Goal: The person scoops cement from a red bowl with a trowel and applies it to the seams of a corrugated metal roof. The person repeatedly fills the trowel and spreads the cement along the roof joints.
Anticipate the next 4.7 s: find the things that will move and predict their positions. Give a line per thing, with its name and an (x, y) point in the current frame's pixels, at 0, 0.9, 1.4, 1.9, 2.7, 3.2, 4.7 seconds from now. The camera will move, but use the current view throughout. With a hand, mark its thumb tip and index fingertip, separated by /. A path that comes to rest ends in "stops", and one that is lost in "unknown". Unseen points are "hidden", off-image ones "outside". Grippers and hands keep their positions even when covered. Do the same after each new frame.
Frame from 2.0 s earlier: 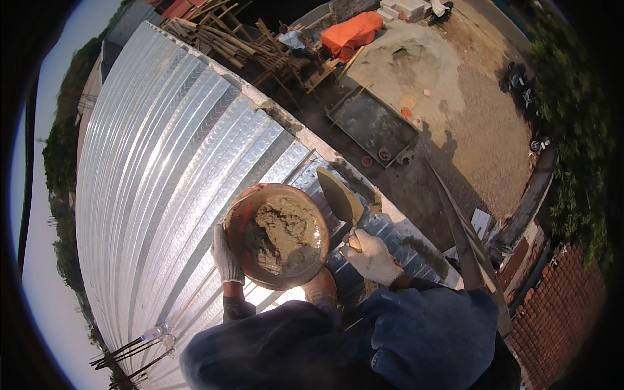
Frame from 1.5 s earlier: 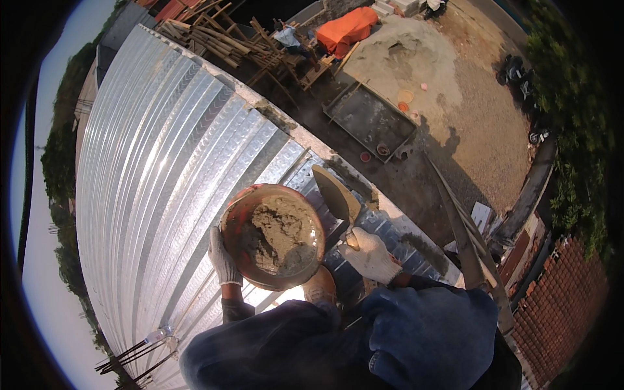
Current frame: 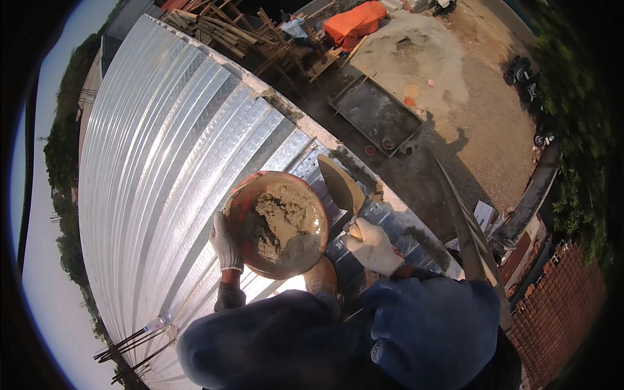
red cement bowl: (275, 224) (273, 221) (275, 218) (285, 222) (205, 169) (212, 177) (200, 197)
pointed trowel with wooden handle: (343, 190) (328, 148) (326, 152) (341, 156) (354, 131) (312, 108) (264, 90)
left hand: (218, 214)/(230, 214) (217, 210)/(224, 213) (217, 208)/(226, 216) (229, 195)/(239, 199) (154, 156)/(169, 157) (164, 179)/(180, 178) (156, 190)/(171, 194)
right hand: (346, 237)/(351, 228) (321, 196)/(319, 191) (323, 200)/(318, 196) (340, 205)/(336, 203) (343, 184)/(344, 178) (299, 159)/(303, 159) (284, 79)/(285, 70)

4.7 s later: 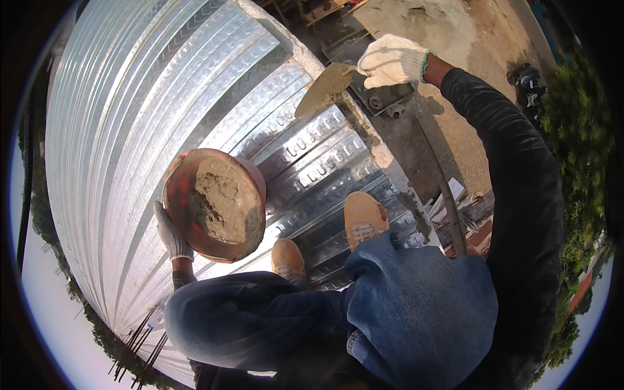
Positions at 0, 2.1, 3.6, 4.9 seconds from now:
red cement bowl: (215, 205) (243, 180) (243, 182) (244, 186)
pointed trowel with wooden handle: (330, 86) (295, 164) (249, 203) (252, 215)
left hand: (155, 204)/(173, 200) (176, 136)/(188, 143) (164, 156)/(180, 154) (163, 165)/(178, 161)
right hand: (366, 83)/(366, 68) (349, 203)/(353, 186) (299, 239)/(312, 224) (294, 260)/(283, 247)

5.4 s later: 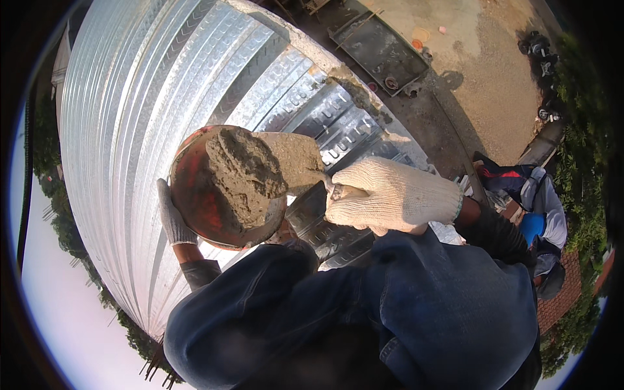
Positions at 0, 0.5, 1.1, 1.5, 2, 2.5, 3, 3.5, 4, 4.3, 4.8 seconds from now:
red cement bowl: (227, 188) (219, 182) (219, 172) (219, 170) (216, 168) (216, 170) (215, 170) (212, 171) (216, 169) (216, 171) (214, 175)
pointed trowel with wooden handle: (291, 163) (374, 103) (373, 125) (372, 100) (362, 112) (384, 111) (369, 118) (395, 129) (370, 76) (367, 80) (371, 110)
left hand: (161, 180)/(182, 172) (164, 165)/(182, 164) (173, 154)/(184, 160) (175, 152)/(185, 158) (174, 152)/(186, 158) (171, 154)/(184, 160) stops
right hand: (360, 214)/(339, 190) (392, 158)/(402, 151) (404, 197)/(411, 185) (389, 149)/(391, 136) (383, 169)/(389, 163) (406, 178)/(412, 172) (389, 181)/(394, 174) (421, 192)/(427, 185) (382, 127)/(389, 112) (380, 131)/(384, 115) (401, 163)/(401, 148)

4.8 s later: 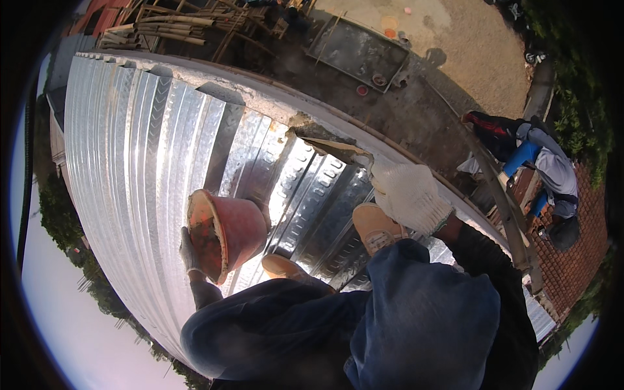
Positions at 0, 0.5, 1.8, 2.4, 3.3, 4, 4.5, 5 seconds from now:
red cement bowl: (226, 233) (228, 232) (223, 238) (217, 219) (218, 232) stops
pointed trowel with wooden handle: (337, 147) (307, 100) (334, 151) (378, 174) (401, 156) (360, 166) (385, 163) (359, 150)
left hand: (182, 227)/(196, 226) (184, 227)/(197, 228) (181, 230)/(195, 229) (229, 181)/(217, 178) (197, 231)/(183, 228) (202, 238)/(185, 229) stops
right hand: (380, 190)/(377, 174) (366, 97)/(357, 92) (375, 195)/(374, 182) (398, 224)/(406, 221) (407, 210)/(414, 204) (401, 205)/(403, 198) (437, 188)/(434, 180) (401, 175)/(399, 170)

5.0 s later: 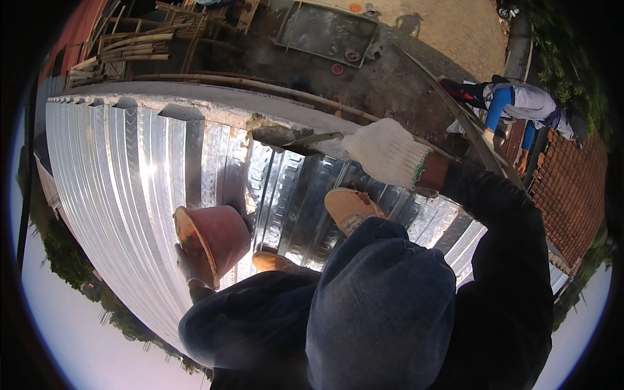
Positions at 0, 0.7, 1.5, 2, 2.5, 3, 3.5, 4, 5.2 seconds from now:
red cement bowl: (212, 243) (208, 242) (208, 242) (209, 241) (211, 239) (221, 230) (218, 235) (220, 233) (224, 231)
pointed trowel with wooden handle: (314, 139) (342, 147) (290, 137) (290, 129) (315, 149) (268, 175) (222, 235) (234, 252) (236, 249)
left hand: (196, 253)/(183, 245) (193, 252)/(178, 245) (184, 245)/(183, 248) (174, 247)/(184, 242) (175, 249)/(184, 243) (163, 249)/(171, 242) (162, 247)/(169, 238) (158, 246)/(169, 236) (164, 252)/(174, 242)
right hand: (362, 156)/(360, 151) (392, 163)/(391, 157) (345, 162)/(345, 154) (345, 154)/(345, 146) (364, 180)/(363, 173) (330, 221)/(329, 189) (261, 254)/(261, 238) (282, 279)/(279, 258) (280, 273)/(280, 262)

